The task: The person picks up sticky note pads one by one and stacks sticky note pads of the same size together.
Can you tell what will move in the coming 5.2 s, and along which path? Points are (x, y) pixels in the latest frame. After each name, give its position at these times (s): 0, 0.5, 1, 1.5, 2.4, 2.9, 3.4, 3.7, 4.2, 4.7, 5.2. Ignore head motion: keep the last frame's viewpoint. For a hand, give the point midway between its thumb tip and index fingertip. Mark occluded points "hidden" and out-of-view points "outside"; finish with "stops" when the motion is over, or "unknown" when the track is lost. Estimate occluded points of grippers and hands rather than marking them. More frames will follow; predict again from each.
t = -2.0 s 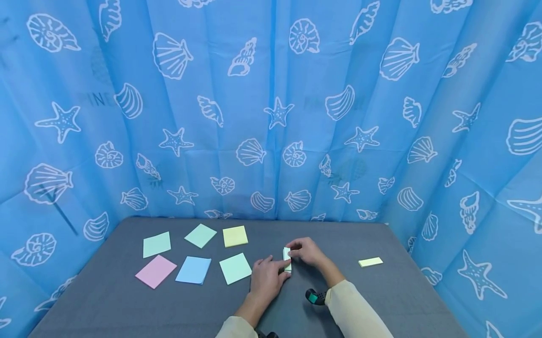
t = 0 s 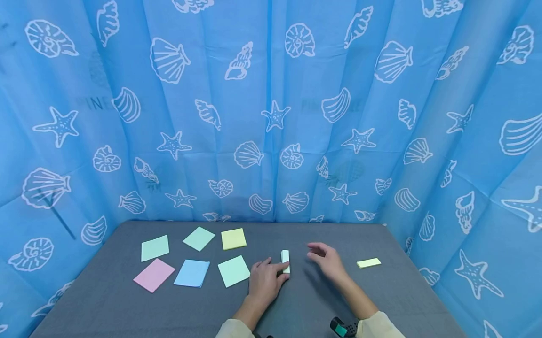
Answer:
right hand: (314, 250) (332, 260) (354, 266) (366, 269) (367, 264) (367, 264) (367, 264) (369, 263) (373, 260) (377, 260) (375, 255)

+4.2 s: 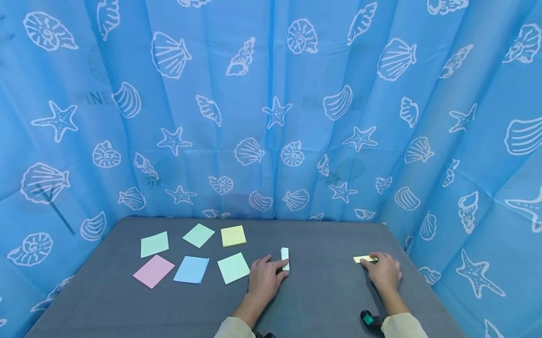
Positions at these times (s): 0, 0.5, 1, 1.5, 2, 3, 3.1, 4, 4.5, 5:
narrow yellow sticky note pad: (365, 258) (365, 258) (363, 255) (358, 253) (349, 244) (320, 242) (315, 242) (292, 244) (286, 249) (285, 254)
right hand: (374, 260) (377, 259) (375, 255) (370, 248) (360, 238) (330, 237) (324, 237) (299, 237) (292, 242) (290, 248)

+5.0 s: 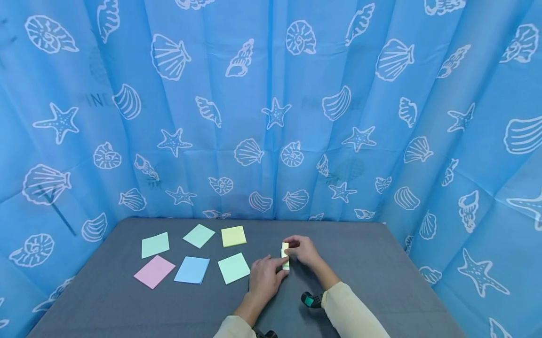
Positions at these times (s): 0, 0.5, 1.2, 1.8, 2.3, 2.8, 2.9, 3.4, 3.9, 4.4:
left hand: (293, 264) (293, 264) (293, 265) (291, 272) (292, 273) (291, 278) stops
right hand: (290, 248) (289, 251) (297, 246) (298, 258) (293, 259) (294, 273) stops

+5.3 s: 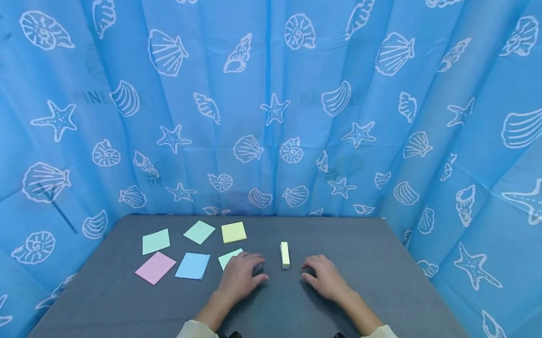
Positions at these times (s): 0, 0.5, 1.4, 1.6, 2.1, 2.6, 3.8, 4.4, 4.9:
left hand: (272, 269) (259, 265) (236, 273) (233, 275) (233, 273) (233, 269) stops
right hand: (307, 272) (296, 267) (258, 277) (255, 273) (249, 267) (250, 272) (250, 267) stops

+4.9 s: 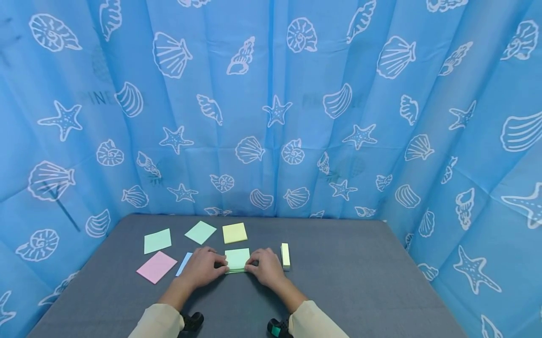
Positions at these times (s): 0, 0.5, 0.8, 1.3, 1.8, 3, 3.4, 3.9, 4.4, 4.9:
left hand: (233, 268) (233, 268) (236, 267) (237, 265) (238, 249) (232, 248) (230, 247) (232, 243) (231, 243) (230, 238)

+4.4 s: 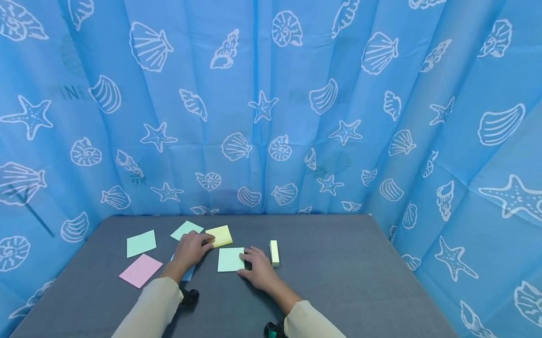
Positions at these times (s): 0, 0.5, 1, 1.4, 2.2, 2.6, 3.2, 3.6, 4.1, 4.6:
square green sticky note pad: (231, 259) (231, 259) (231, 259) (231, 259) (231, 259) (231, 259) (231, 259) (231, 259) (231, 259) (230, 271)
square yellow sticky note pad: (218, 237) (218, 237) (218, 236) (219, 237) (218, 237) (218, 232) (223, 248) (230, 255) stops
left hand: (219, 243) (218, 237) (214, 236) (214, 236) (213, 234) (212, 225) (218, 236) (224, 247) (225, 254) (226, 257)

